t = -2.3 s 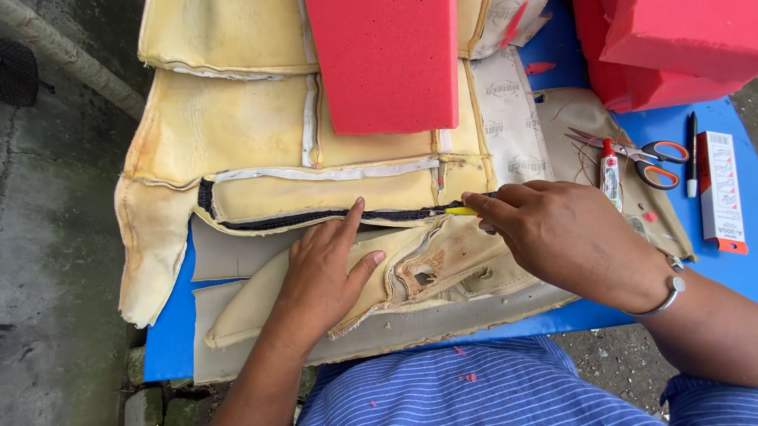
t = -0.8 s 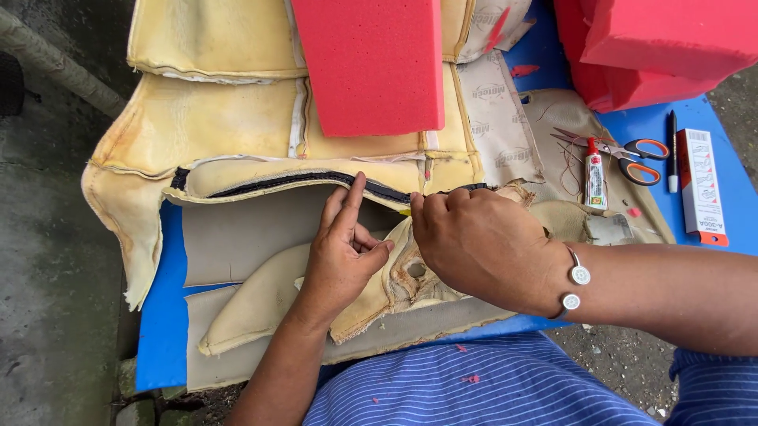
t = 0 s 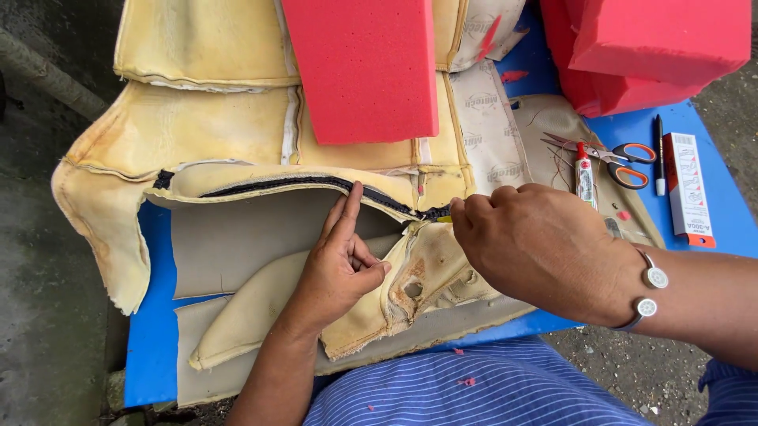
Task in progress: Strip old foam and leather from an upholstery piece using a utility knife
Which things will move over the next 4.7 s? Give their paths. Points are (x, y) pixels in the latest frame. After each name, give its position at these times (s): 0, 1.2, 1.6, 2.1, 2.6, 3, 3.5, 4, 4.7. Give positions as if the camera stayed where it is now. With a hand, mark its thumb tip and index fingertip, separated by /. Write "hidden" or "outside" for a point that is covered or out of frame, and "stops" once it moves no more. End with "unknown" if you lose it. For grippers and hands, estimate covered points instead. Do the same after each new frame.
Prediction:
yellow utility knife: (444, 219) (497, 217) (517, 205) (523, 200) (532, 189) (510, 199) (495, 207) (572, 194) (587, 189)
beige leather strip with holes: (415, 278) (435, 275) (446, 278) (462, 285) (476, 273) (469, 283) (462, 288) (467, 286) (462, 282)
foam-backed leather seat cover: (258, 130) (270, 131) (279, 138) (291, 135) (289, 131) (288, 133) (285, 135) (288, 132) (292, 133)
left hand: (385, 265)/(356, 186) (395, 266)/(364, 188) (414, 273)/(406, 213) (447, 256)/(438, 213) (457, 232)/(446, 195) (465, 244)/(445, 187) (457, 249)/(442, 188) (450, 270)/(441, 185) (451, 267)/(429, 181)
right hand: (477, 221)/(479, 219) (542, 230)/(517, 205) (577, 213)/(532, 188) (576, 207)/(533, 190) (567, 200)/(541, 177) (561, 205)/(524, 182) (523, 214)/(522, 207) (620, 211)/(578, 176) (623, 212)/(589, 176)

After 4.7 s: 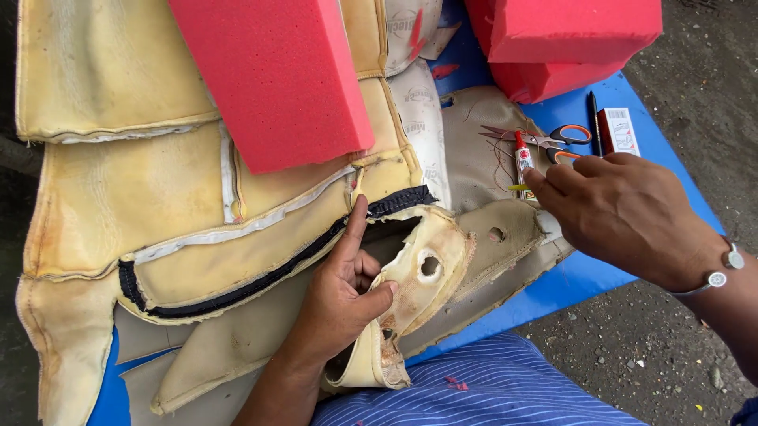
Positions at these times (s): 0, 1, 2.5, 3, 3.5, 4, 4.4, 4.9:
yellow utility knife: (521, 187) (470, 234) (458, 216) (503, 225) (563, 193) (614, 145) (689, 172) (520, 173)
beige leather strip with holes: (409, 302) (445, 314) (442, 327) (434, 323) (467, 356) (491, 271) (510, 102) (460, 128)
left hand: (397, 287)/(363, 202) (417, 233)/(419, 207) (441, 259)/(413, 188) (432, 255)/(401, 182) (443, 316)/(448, 235) (398, 352)/(405, 292) (390, 219)/(365, 136) (329, 240)/(327, 200)
right hand: (559, 206)/(522, 174) (487, 246)/(461, 238) (489, 242)/(473, 213) (534, 257)/(510, 221) (578, 236)/(561, 182) (564, 183)/(568, 159) (620, 145)/(620, 141) (508, 193)/(502, 163)

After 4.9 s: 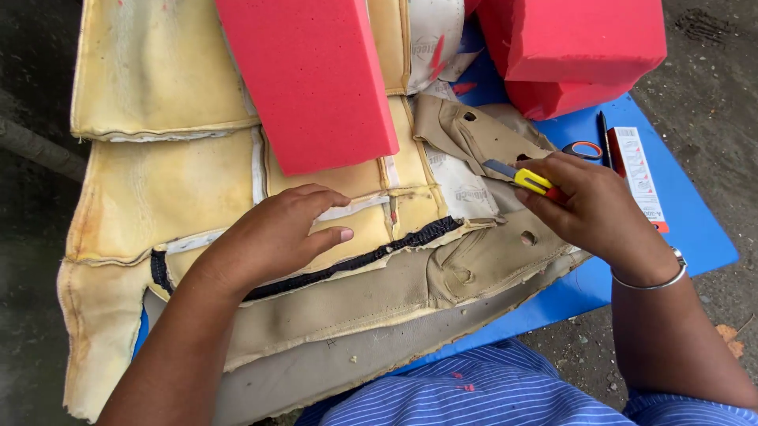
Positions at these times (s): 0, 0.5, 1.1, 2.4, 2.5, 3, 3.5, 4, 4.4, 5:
yellow utility knife: (533, 182) (453, 215) (493, 207) (134, 331) (128, 334) (139, 325) (256, 215) (316, 215) (430, 81) (392, 203)
foam-backed leather seat cover: (231, 172) (218, 179) (230, 196) (243, 194) (242, 195) (249, 191) (251, 183) (258, 186) (253, 189) (250, 190)
left hand: (351, 238)/(349, 202) (298, 286)/(298, 239) (180, 297)/(148, 246) (123, 350)/(117, 305) (128, 353)/(117, 307) (129, 352)/(109, 302) (117, 325)/(118, 285) (113, 289)/(117, 309) (108, 296)/(97, 280) (251, 281)/(256, 260)
right hand: (521, 201)/(516, 173) (468, 209)/(448, 203) (487, 229)/(480, 203) (179, 319)/(154, 311) (175, 322)/(148, 314) (180, 317)/(160, 306) (268, 229)/(257, 211) (331, 232)/(316, 204) (415, 110)/(422, 93) (399, 215)/(390, 199)

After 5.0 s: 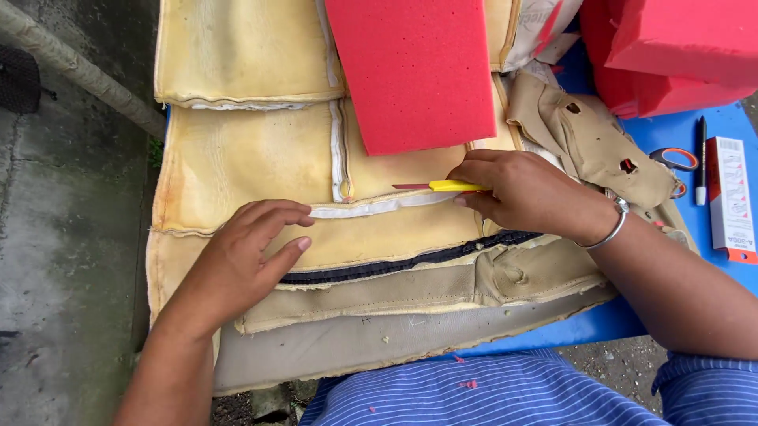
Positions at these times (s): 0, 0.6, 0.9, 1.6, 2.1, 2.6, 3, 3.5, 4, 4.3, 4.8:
yellow utility knife: (452, 186) (505, 153) (539, 169) (549, 184) (553, 174) (566, 145) (568, 130) (549, 169) (529, 184) (512, 179) (514, 179)
foam-backed leather seat cover: (306, 154) (306, 154) (311, 146) (314, 147) (323, 139) (323, 142) (314, 144) (317, 142) (318, 142) (319, 141) (312, 110)
left hand: (301, 243)/(308, 223) (458, 185)/(455, 180) (464, 188)/(457, 177) (471, 206)/(473, 191) (493, 233)/(497, 210) (533, 231)/(537, 226) (507, 209)/(510, 196) (456, 182)/(483, 169) (468, 181)/(465, 179) (474, 176)/(470, 179) (329, 150)/(323, 157)
right hand: (459, 200)/(450, 181) (494, 164)/(488, 155) (553, 184)/(526, 164) (574, 186)/(556, 184) (586, 185)/(550, 176) (589, 162)/(556, 145) (583, 147)/(559, 131) (573, 176)/(550, 166) (543, 193)/(522, 177) (527, 186)/(514, 174) (533, 187)/(510, 169)

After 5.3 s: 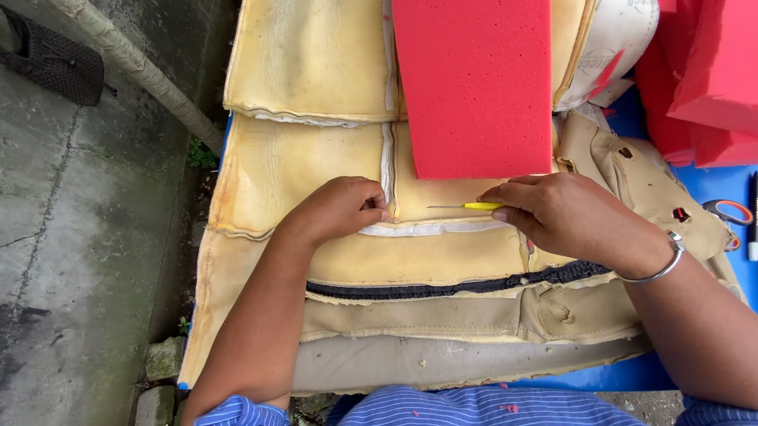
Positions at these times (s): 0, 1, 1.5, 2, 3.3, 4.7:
yellow utility knife: (482, 206) (453, 224) (482, 224) (459, 262) (533, 160) (755, 260)
left hand: (384, 220)/(378, 217) (382, 211)/(378, 213) (380, 211)/(381, 211) (380, 216)/(381, 215) (437, 213)/(427, 215) (436, 213)/(429, 211)
right hand: (501, 214)/(481, 196) (480, 229)/(468, 220) (509, 235)/(497, 219) (528, 269)/(463, 246) (533, 185)/(531, 135) (726, 267)/outside

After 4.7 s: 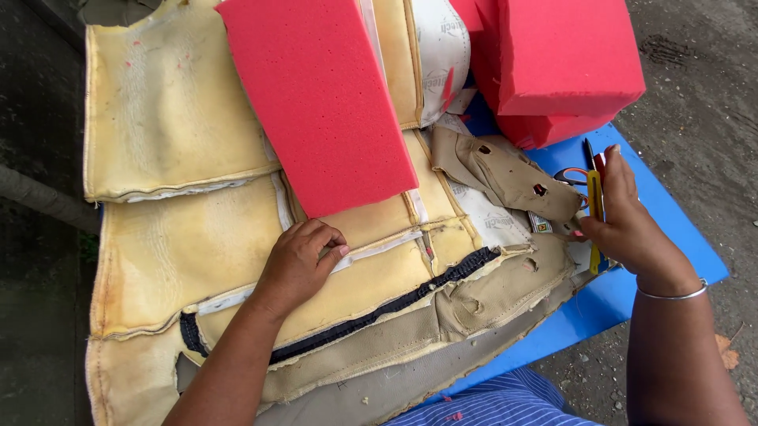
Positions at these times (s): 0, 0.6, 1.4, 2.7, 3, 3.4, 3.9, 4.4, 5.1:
yellow utility knife: (596, 213) (623, 230) (623, 230) (623, 230) (623, 230) (623, 230) (623, 230) (623, 230) (610, 235)
flat red foam block: (317, 101) (322, 92) (444, 246) (452, 191) (450, 176) (454, 176) (458, 185) stops
foam-backed leather seat cover: (255, 219) (255, 219) (255, 219) (242, 178) (253, 182) (242, 201) (246, 204) (200, 164) (286, 204)
left hand: (345, 248)/(339, 248) (347, 251)/(344, 249) (291, 26)/(273, 7) outside outside (183, 41)/(140, 10) (176, 83)/outside (433, 100)/(425, 71) (308, 97)/(298, 69)
right hand: (586, 222)/(610, 148) (380, 159)/(409, 92) (529, 234)/(513, 202) (523, 214)/(513, 169) (494, 201)/(488, 159) (501, 183)/(493, 145) (439, 82)/(420, 70) (379, 175)/(371, 160) (608, 191)/(596, 185)

